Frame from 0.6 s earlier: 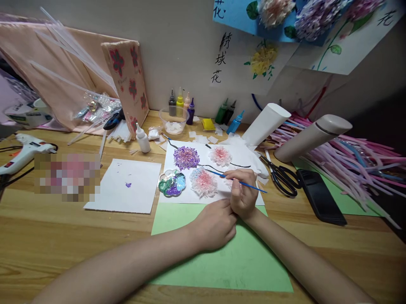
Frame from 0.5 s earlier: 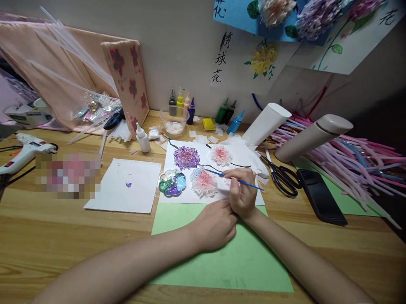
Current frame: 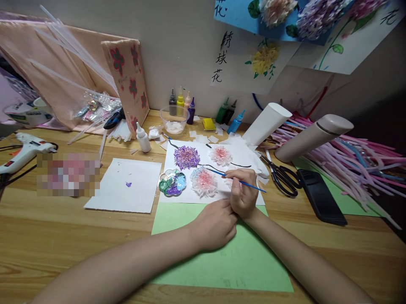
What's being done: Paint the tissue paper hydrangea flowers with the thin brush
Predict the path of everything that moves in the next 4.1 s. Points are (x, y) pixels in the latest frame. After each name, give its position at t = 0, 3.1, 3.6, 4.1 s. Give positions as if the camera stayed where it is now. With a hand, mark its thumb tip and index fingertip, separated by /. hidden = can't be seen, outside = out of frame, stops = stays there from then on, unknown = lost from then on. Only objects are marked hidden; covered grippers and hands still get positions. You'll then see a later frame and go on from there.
thin blue paintbrush: (237, 181) (234, 182) (228, 187) (209, 198)
right hand: (234, 180)/(227, 178) (236, 187)/(227, 184) (232, 192)/(225, 190) (212, 199)/(203, 198)

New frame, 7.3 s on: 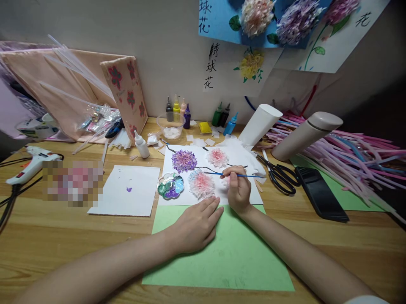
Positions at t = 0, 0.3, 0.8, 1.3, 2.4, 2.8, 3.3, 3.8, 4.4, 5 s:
thin blue paintbrush: (233, 175) (233, 174) (235, 176) (233, 174) (209, 196) (208, 194) (237, 176) (234, 175) (220, 188) (227, 182)
left hand: (215, 227)/(223, 209) (215, 226)/(223, 209) (215, 226)/(224, 209) (215, 227)/(223, 209) (216, 227)/(220, 217) (216, 228)/(219, 218) (216, 227)/(223, 209) stops
right hand: (233, 174)/(224, 178) (233, 173)/(224, 176) (238, 175)/(228, 179) (235, 173)/(226, 177) (213, 197)/(201, 196) (209, 195)/(199, 196) (239, 174)/(230, 179) (237, 173)/(227, 178) (220, 188)/(212, 187) (227, 182)/(217, 181)

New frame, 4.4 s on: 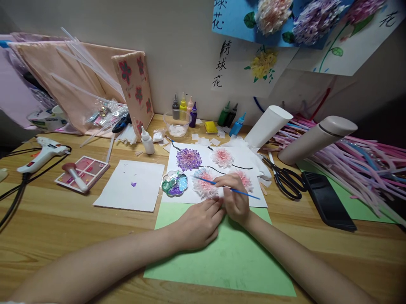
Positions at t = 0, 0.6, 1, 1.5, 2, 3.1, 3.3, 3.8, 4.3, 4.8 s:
thin blue paintbrush: (225, 187) (232, 182) (236, 175) (235, 172) (243, 167) (228, 166) (231, 165) (233, 162) (222, 170) (234, 163)
left hand: (219, 227)/(225, 212) (219, 227)/(226, 210) (216, 226)/(227, 210) (216, 225)/(227, 209) (216, 228)/(227, 209) (216, 216)/(225, 208) (216, 217)/(226, 208) (216, 218)/(225, 209) stops
right hand: (225, 187)/(217, 186) (232, 183)/(222, 181) (236, 175)/(227, 176) (234, 171)/(226, 173) (242, 166)/(233, 165) (225, 166)/(218, 166) (227, 165)/(220, 166) (230, 161)/(223, 164) (220, 171)/(211, 170) (227, 164)/(218, 165)

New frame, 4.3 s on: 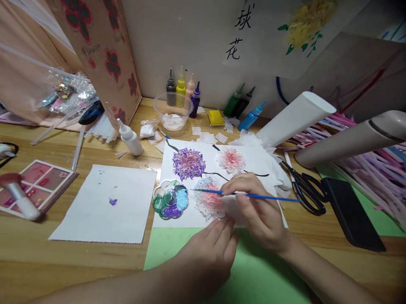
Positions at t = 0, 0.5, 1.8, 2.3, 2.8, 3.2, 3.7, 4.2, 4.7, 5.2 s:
thin blue paintbrush: (244, 195) (265, 186) (262, 176) (246, 202) (258, 197) (255, 176) (277, 178) (253, 195) (249, 204) (272, 179)
right hand: (240, 194)/(227, 194) (251, 185)/(237, 185) (249, 175)/(238, 178) (238, 199)/(224, 199) (247, 194)/(231, 195) (250, 175)/(239, 179) (259, 175)/(248, 180) (243, 195)/(228, 192) (240, 202)/(225, 200) (258, 178)/(248, 182)

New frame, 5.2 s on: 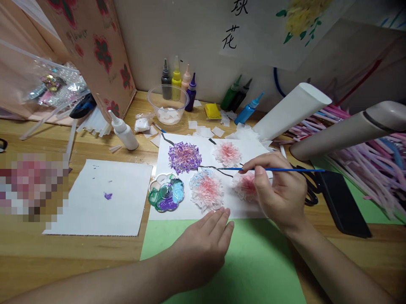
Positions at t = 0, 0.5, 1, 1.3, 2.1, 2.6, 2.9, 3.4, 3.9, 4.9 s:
thin blue paintbrush: (265, 170) (261, 171) (275, 182) (224, 214) (276, 198) (276, 205) (272, 229) (287, 201) (287, 202) (285, 195)
left hand: (219, 241)/(232, 223) (219, 241)/(232, 224) (221, 242)/(232, 224) (223, 240)/(233, 225) (217, 243)/(232, 224) (230, 253)/(243, 234) (312, 289)/outside (330, 259)/(294, 258) (316, 253)/(292, 264) (316, 250)/(292, 262)
right hand: (252, 169)/(242, 173) (254, 171)/(245, 176) (257, 181)/(243, 182) (218, 212)/(204, 216) (260, 194)/(249, 189) (260, 201)/(248, 194) (268, 244)/(252, 220) (338, 194)/(373, 183) (335, 193)/(362, 183) (364, 210)/(359, 197)

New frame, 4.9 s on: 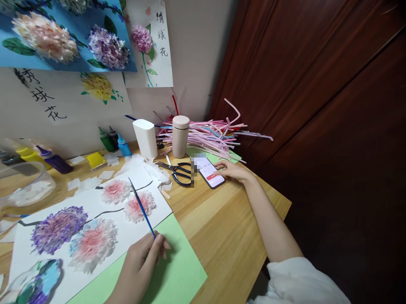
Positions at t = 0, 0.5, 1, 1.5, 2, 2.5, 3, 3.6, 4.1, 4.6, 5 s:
thin blue paintbrush: (143, 209) (145, 209) (147, 209) (147, 208) (150, 208) stops
right hand: (212, 175)/(214, 167) (218, 184)/(215, 169) (218, 185)/(217, 171) (214, 163)/(212, 162) (209, 165)/(201, 161) (215, 163)/(207, 160) (212, 166)/(211, 163) (211, 166)/(210, 163) (211, 162)/(208, 159) (212, 167)/(207, 163) (214, 166)/(209, 161)

